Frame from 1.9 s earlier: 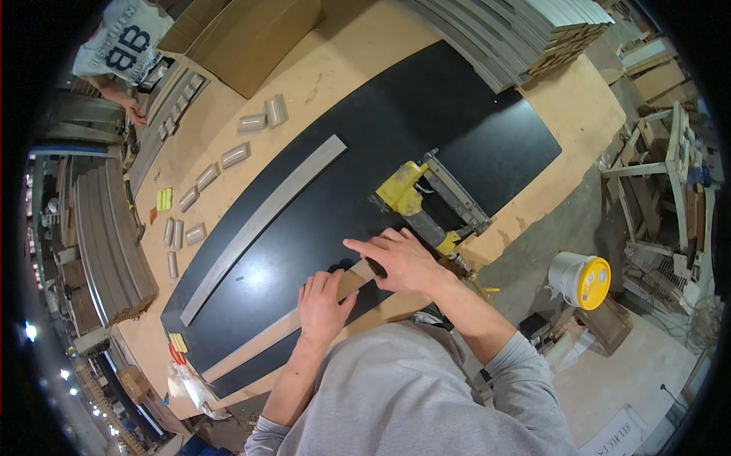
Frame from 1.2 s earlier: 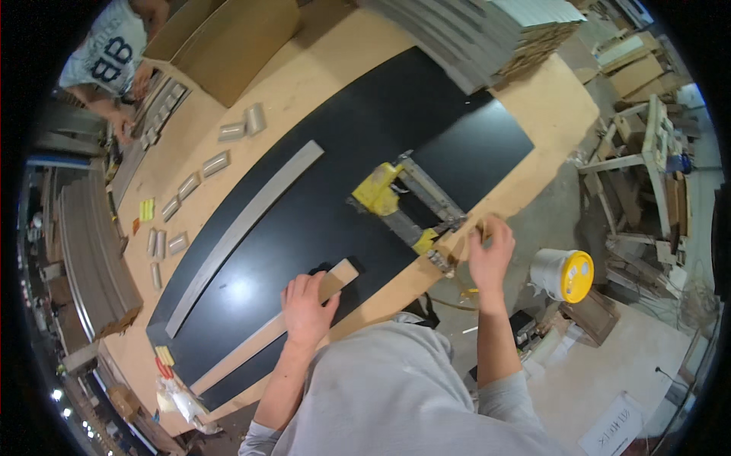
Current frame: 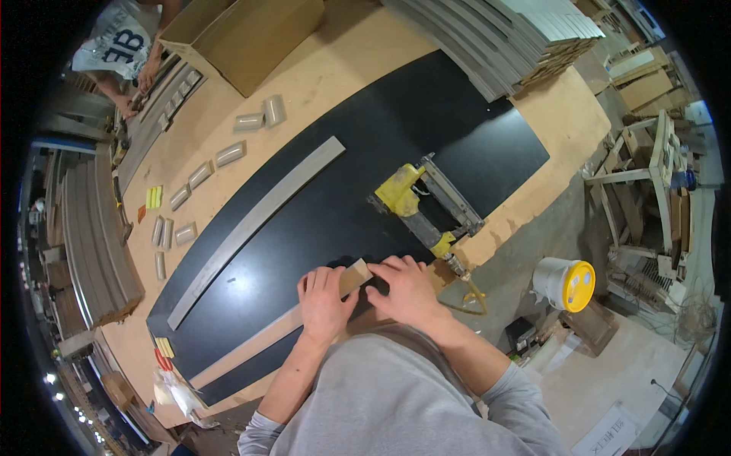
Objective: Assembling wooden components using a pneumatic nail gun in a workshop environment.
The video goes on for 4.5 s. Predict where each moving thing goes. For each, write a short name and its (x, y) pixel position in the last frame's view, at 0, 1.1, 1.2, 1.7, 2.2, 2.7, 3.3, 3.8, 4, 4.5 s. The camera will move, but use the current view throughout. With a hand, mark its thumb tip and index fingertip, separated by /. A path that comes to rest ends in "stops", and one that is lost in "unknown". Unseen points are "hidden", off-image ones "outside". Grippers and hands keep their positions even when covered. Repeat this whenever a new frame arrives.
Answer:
long grey laminated wooden strip: (280, 327) (266, 336) stops
yellow pneumatic nail gun: (421, 206) (393, 273) (393, 273) (397, 283) (397, 293) (383, 313) (377, 312) (370, 307) (367, 305) (376, 312)
right hand: (373, 288)/(372, 265) (389, 297)/(371, 254) (389, 296)/(370, 254) (390, 311)/(373, 263) (389, 325)/(373, 268) (376, 341)/(360, 290) (369, 339)/(350, 285) (359, 333)/(343, 281) (355, 332)/(341, 278) (364, 340)/(353, 289)

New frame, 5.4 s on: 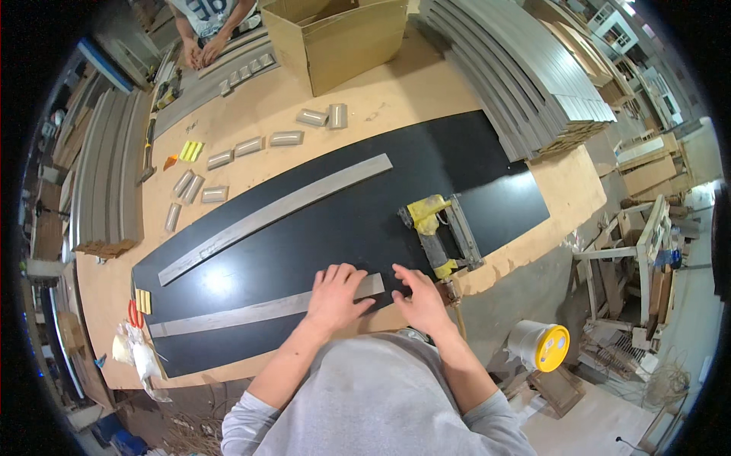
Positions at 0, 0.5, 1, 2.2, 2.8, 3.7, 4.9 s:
long grey laminated wooden strip: (263, 310) (260, 324) (248, 330) (207, 318) (207, 318) (207, 318) (259, 299)
hammer with yellow and black handle: (148, 148) (148, 148) (148, 148) (148, 148) (150, 150) (201, 327) (401, 282)
left hand: (367, 298)/(362, 275) (374, 308)/(370, 288) (367, 322)/(357, 298) (176, 274)/(164, 268) (164, 178)/(157, 168) (216, 320)/(234, 314) (367, 286)/(362, 275)
right hand: (397, 292)/(396, 266) (385, 310)/(383, 285) (386, 312)/(389, 284) (320, 284)/(318, 274) (316, 276)/(317, 262) (254, 345)/(245, 303) (401, 289)/(409, 287)

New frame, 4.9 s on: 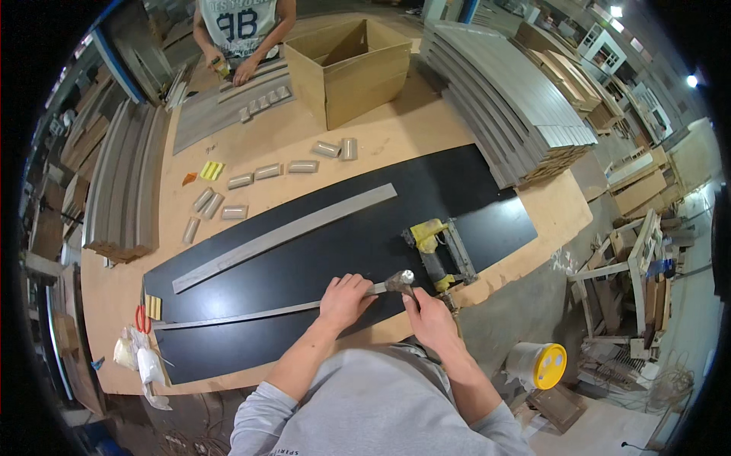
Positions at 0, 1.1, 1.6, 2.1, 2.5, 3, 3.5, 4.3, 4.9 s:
long grey laminated wooden strip: (270, 312) (270, 315) (271, 325) (269, 326) (267, 329) (271, 330) (268, 326) (268, 326) (262, 320)
hammer with yellow and black handle: (407, 291) (401, 282) (429, 298) (435, 306) (425, 303) (425, 298) (311, 270) (148, 237) (147, 251)
left hand: (374, 300)/(369, 290) (375, 298)/(371, 290) (382, 316)/(377, 293) (377, 317)/(372, 297) (359, 321)/(354, 303) (362, 323)/(358, 303) (342, 315)/(332, 303) (169, 252)/(164, 249) (278, 331)/(266, 309)
right hand: (406, 300)/(412, 299) (397, 293)/(406, 291) (421, 305)/(420, 302) (427, 311)/(425, 309) (421, 309)/(418, 306) (421, 305)/(416, 300) (341, 261)/(335, 240) (375, 316)/(375, 284) (388, 306)/(387, 287)

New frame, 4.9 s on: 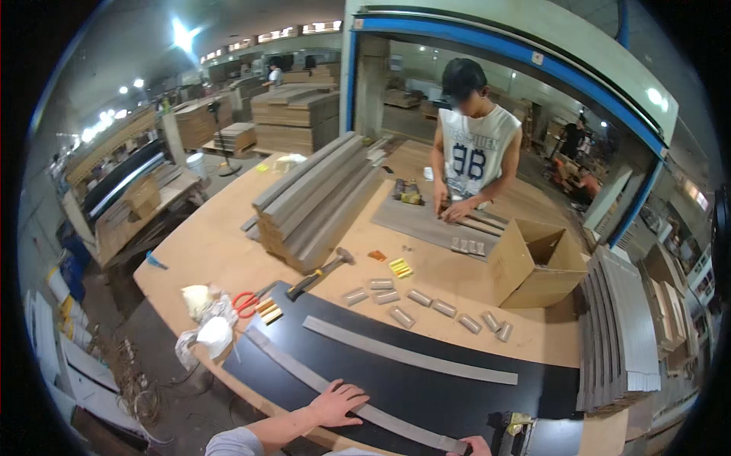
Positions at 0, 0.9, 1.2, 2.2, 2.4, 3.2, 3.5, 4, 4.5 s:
long grey laminated wooden strip: (338, 394) (364, 402) (356, 406) (343, 396) (346, 397) (395, 352) (413, 358) (475, 390) (578, 376)
left hand: (361, 418)/(368, 398) (397, 440)/(407, 427) (391, 441)/(398, 425) (357, 413)/(345, 406) (354, 409)/(366, 408) (436, 404)/(434, 400) (445, 396)/(444, 391) (509, 421)/(509, 419) (450, 433)/(453, 419)
right hand: (452, 455)/(463, 443) outside outside/(479, 451) (458, 454)/(459, 443) outside/(458, 452) outside outside outside (565, 446)/(577, 438)

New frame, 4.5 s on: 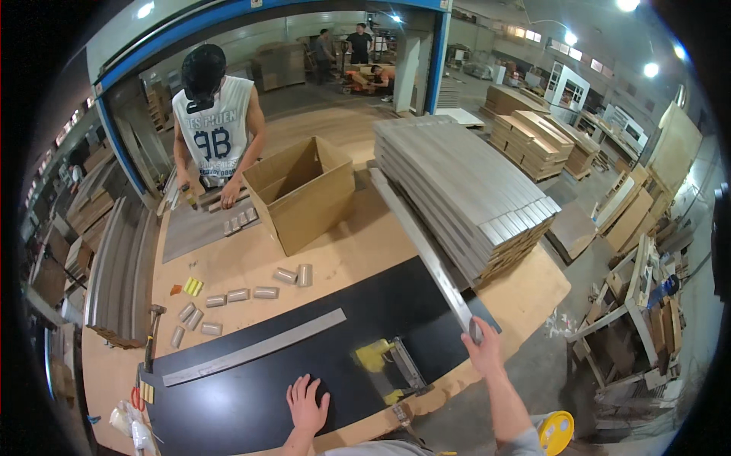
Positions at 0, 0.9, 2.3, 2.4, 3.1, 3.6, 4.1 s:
long grey laminated wooden strip: (427, 255) (422, 233) hidden hidden hidden hidden hidden
long grey laminated wooden strip: (256, 350) (256, 350) (256, 350) (255, 361) (265, 421) (249, 412) (239, 414)
small rounded grey wooden block: (211, 328) (211, 328) (211, 328) (211, 328) (216, 329) (340, 377) (340, 377)
left hand: (326, 396)/(317, 383) (321, 403)/(315, 390) (204, 395)/(199, 388) (206, 384)/(196, 370) (216, 447)/(206, 432) (253, 424)/(239, 403) (271, 401)/(267, 391)
right hand: (461, 336)/(472, 318) (451, 283)/(451, 271) (328, 402)/(329, 393) (328, 402)/(328, 394) (228, 338)/(232, 323) (349, 387)/(356, 372) (357, 383)/(350, 363)

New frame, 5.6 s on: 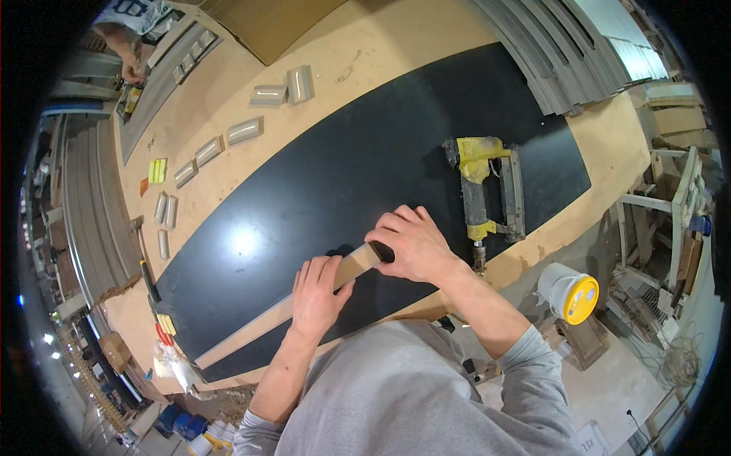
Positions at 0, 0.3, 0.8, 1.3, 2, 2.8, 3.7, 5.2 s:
long grey laminated wooden strip: (286, 308) (288, 307) (290, 309) (296, 308) (303, 299) (303, 296) (286, 305) (283, 307)
yellow pneumatic nail gun: (487, 187) (487, 187) (487, 187) (487, 187) (487, 187) (487, 187) (502, 209) (445, 263)
left hand: (347, 285)/(338, 259) (348, 283)/(338, 257) (349, 279)/(339, 254) (348, 277)/(341, 254) (358, 270)/(350, 246) (368, 267)/(360, 239) (376, 262)/(370, 236) (383, 265)/(375, 238)
right hand: (383, 265)/(373, 242) (381, 265)/(372, 241) (374, 267)/(379, 250) (372, 267)/(377, 254) (392, 258)/(380, 232) (392, 252)/(382, 232) (484, 224)/(493, 160) (409, 308)/(406, 245)

